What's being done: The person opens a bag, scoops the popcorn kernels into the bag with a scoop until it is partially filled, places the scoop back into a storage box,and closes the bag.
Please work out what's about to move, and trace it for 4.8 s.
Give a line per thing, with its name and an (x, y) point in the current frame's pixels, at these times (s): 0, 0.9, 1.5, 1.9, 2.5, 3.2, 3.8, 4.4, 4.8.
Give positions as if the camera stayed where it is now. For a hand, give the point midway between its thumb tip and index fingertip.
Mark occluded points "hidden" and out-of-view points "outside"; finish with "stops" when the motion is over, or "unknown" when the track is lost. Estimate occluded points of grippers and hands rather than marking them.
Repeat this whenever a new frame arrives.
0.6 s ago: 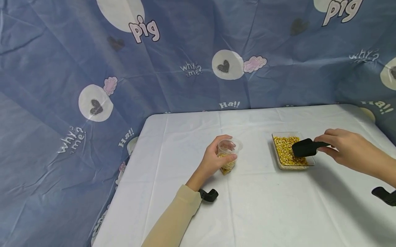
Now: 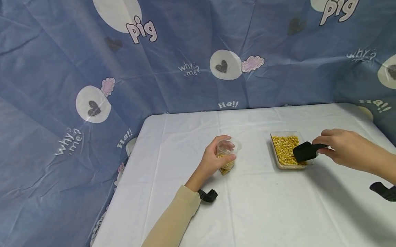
black plastic scoop: (310, 150) (301, 157) (301, 156) (303, 156) (304, 154) (306, 153) (305, 149) (297, 144) (293, 141)
right hand: (313, 152) (298, 158) (302, 156) (304, 157) (307, 156) (311, 154) (311, 150) (304, 146) (298, 142)

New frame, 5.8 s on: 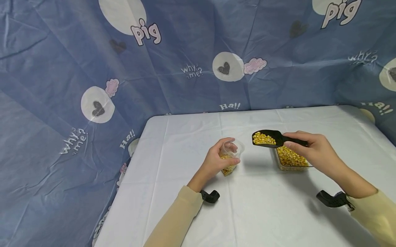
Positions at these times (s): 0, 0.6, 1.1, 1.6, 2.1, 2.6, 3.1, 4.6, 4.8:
black plastic scoop: (275, 139) (260, 142) (249, 144) (243, 143) (238, 141) (248, 141) (262, 136) (306, 137) (304, 139)
right hand: (280, 140) (264, 142) (253, 144) (247, 141) (242, 140) (251, 140) (268, 136) (307, 138) (305, 139)

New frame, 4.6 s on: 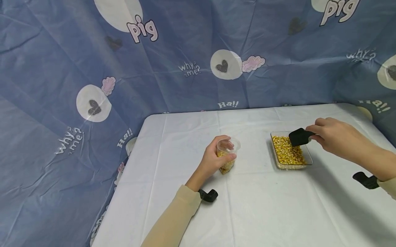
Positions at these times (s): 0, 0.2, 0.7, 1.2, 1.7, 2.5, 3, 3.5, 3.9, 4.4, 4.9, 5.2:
black plastic scoop: (304, 136) (302, 138) (297, 139) (296, 141) (295, 142) (297, 143) (300, 142) (303, 140) (304, 138) (299, 136) (291, 133) (282, 131)
right hand: (305, 137) (303, 138) (299, 139) (296, 141) (293, 141) (302, 143) (306, 143) (309, 142) (309, 141) (304, 139) (294, 136) (287, 134)

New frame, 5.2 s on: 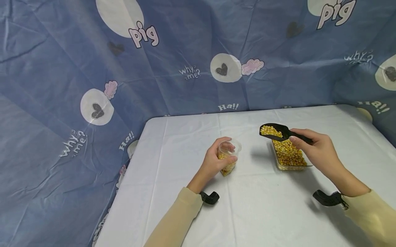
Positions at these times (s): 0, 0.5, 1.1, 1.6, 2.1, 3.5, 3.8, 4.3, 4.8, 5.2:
black plastic scoop: (282, 132) (265, 136) (249, 142) (241, 143) (240, 142) (247, 138) (251, 136) (262, 134) (276, 135) (285, 140)
right hand: (286, 135) (269, 137) (253, 142) (245, 141) (243, 140) (251, 138) (255, 137) (267, 136) (281, 138) (290, 142)

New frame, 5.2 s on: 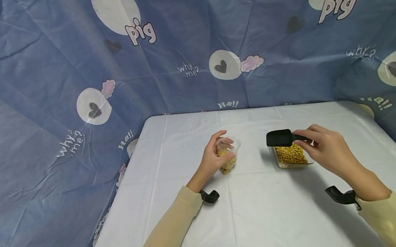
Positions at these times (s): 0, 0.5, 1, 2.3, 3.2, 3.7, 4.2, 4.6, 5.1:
black plastic scoop: (285, 138) (298, 142) (297, 149) stops
right hand: (290, 140) (302, 144) (300, 151) (293, 137) (270, 131) (248, 135) (235, 146) (231, 152) (225, 163)

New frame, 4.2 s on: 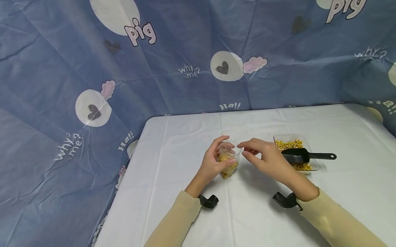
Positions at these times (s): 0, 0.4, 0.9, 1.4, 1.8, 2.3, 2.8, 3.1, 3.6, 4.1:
small clear zip bag: (228, 161) (228, 160) (227, 161) (227, 162) (227, 162) (228, 164) (236, 157) stops
left hand: (227, 148) (226, 149) (222, 146) (224, 145) (222, 147) (219, 146) (222, 145) (222, 147) (223, 148) (226, 151)
right hand: (236, 150) (231, 156) (225, 168) (227, 168) (229, 166) (236, 158) (245, 149) (245, 148) (245, 145) (240, 151)

